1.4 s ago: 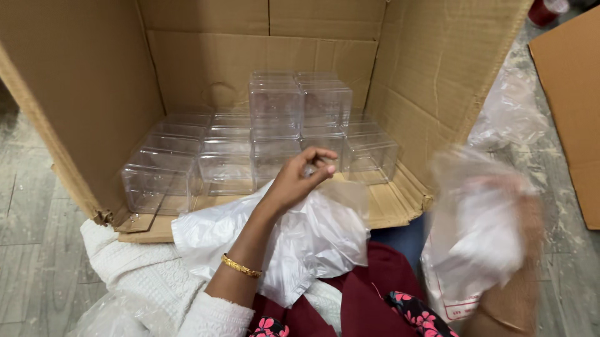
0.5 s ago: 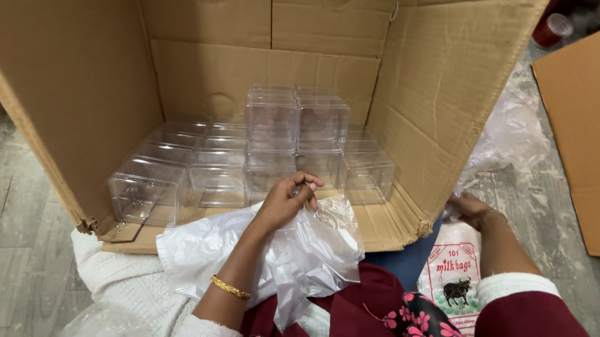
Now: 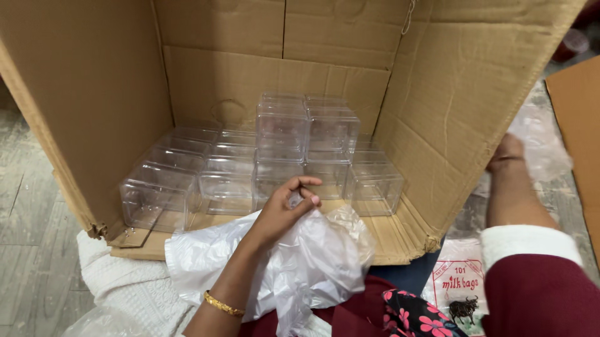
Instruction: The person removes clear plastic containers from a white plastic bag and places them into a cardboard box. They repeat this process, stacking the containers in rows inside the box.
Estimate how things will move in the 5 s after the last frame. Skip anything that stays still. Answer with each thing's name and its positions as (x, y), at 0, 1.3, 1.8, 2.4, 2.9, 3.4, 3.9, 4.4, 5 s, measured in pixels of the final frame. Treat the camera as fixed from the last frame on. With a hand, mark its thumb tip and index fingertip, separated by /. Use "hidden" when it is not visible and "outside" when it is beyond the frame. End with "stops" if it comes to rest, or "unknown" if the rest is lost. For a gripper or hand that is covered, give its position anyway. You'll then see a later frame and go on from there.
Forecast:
bunch of white plastic bags: (277, 262) (260, 270) (263, 271) (251, 271) (239, 280) (241, 293) (245, 287) (283, 269) (289, 272)
thin translucent plastic bag: (534, 145) (509, 164) (509, 164) (509, 164) (509, 164) (509, 164) (509, 164) hidden hidden
thin translucent plastic bag: hidden (303, 248) (303, 252) (287, 253) (267, 234) (279, 234) (294, 230) (527, 191) (539, 158)
left hand: (317, 198)/(321, 185) (299, 206)/(305, 186) (303, 209)/(297, 204) (275, 212)/(286, 217) (237, 187)/(240, 174) (255, 166)/(264, 163) (291, 155)/(297, 150) (338, 198)/(350, 168) (326, 208)/(354, 176)
right hand: (486, 115)/(476, 114) (322, 215)/(325, 207) (322, 207)/(320, 198) (317, 202)/(312, 200) (294, 182)/(282, 169) (328, 165)/(320, 160) (341, 174)/(317, 180) (580, 194)/(573, 187) (372, 219)/(374, 194)

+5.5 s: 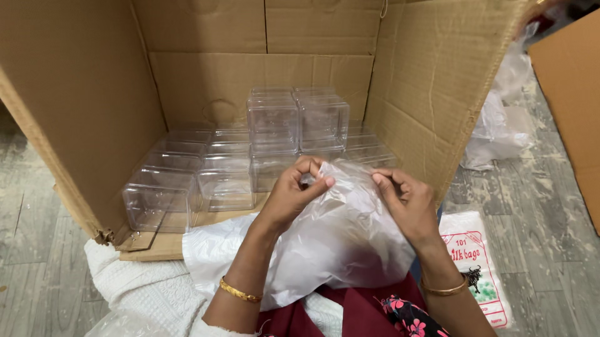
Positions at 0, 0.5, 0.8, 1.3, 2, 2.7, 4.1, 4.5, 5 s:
bunch of white plastic bags: (277, 257) (264, 260) (264, 260) (268, 260) (274, 256) (279, 253) (272, 251) (281, 252) (257, 267)
printed milk bags packet: (472, 262) (472, 262) (472, 262) (472, 262) (472, 262) (472, 262) (482, 134) (469, 181) (412, 250)
thin translucent plastic bag: (347, 225) (351, 242) (341, 239) (362, 237) (349, 192) (398, 230) (506, 116) stops
thin translucent plastic bag: hidden hidden hidden hidden hidden hidden (348, 239) (343, 218) (333, 234)
left hand: (333, 182)/(326, 181) (332, 188)/(339, 172) (330, 194)/(339, 186) (324, 182)/(323, 187) (310, 144)/(315, 142) (356, 165)/(354, 158) (339, 177)/(344, 175) (331, 179)/(337, 154) (306, 193)/(312, 157)
right hand: (377, 180)/(373, 172) (362, 182)/(360, 172) (362, 180)/(356, 172) (418, 185)/(403, 194) (373, 141)/(368, 136) (425, 189)/(397, 180) (450, 132)/(452, 133) (434, 205)/(442, 195) (335, 187)/(338, 151)

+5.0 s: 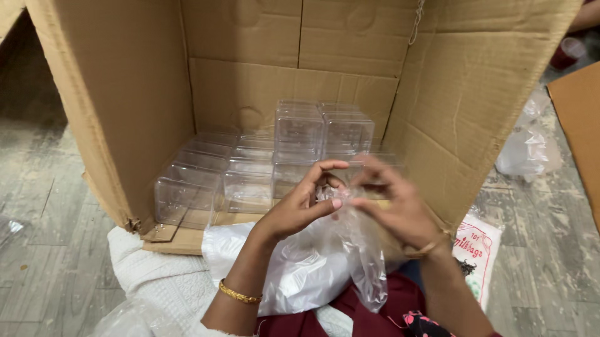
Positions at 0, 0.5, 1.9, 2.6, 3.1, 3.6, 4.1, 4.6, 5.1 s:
bunch of white plastic bags: (286, 267) (286, 267) (286, 267) (287, 258) (272, 235) (262, 228) (246, 242) (212, 249) (204, 251)
thin translucent plastic bag: (358, 243) (343, 218) (327, 201) (509, 161) (509, 156) stops
thin translucent plastic bag: hidden hidden hidden hidden hidden hidden (275, 223) (233, 239) (221, 240)
clear plastic container: (348, 137) (348, 137) (332, 216) (507, 158) hidden hidden hidden hidden hidden
left hand: (340, 201)/(346, 168) (300, 188)/(301, 199) (316, 132)/(315, 131) (312, 211)/(310, 202) (284, 197)/(288, 186) (273, 182)/(273, 172) (268, 188)/(269, 193) (202, 204)/(196, 204) (182, 191)/(181, 175)
right hand: (366, 198)/(370, 165) (373, 182)/(368, 190) (347, 174)/(328, 177) (520, 149)/(512, 149) (308, 207)/(304, 201) (315, 195)/(311, 190) (309, 181)/(306, 180) (272, 187)/(266, 181) (263, 178)/(256, 164)

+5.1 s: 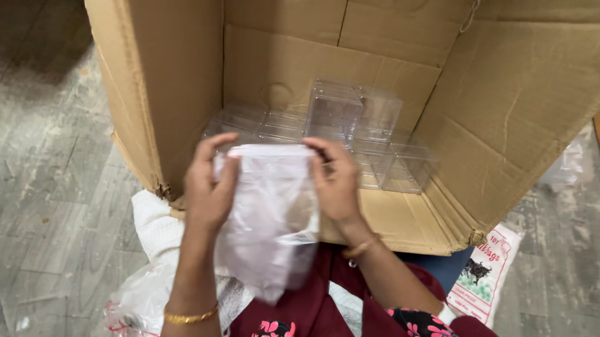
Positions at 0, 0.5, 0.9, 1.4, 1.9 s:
bunch of white plastic bags: (258, 225) (270, 232) (294, 232) (305, 223) (316, 225)
thin translucent plastic bag: (272, 215) (298, 218) (560, 201) (575, 160) (596, 156)
left hand: (232, 161)/(231, 144) (282, 146)/(283, 144) (306, 173)/(308, 162) (313, 164)/(319, 156) (324, 168)/(330, 160)
right hand: (315, 156)/(310, 141) (335, 163)/(308, 175) (552, 177)/(577, 170) (509, 76)/(506, 72) (347, 178)/(343, 154)

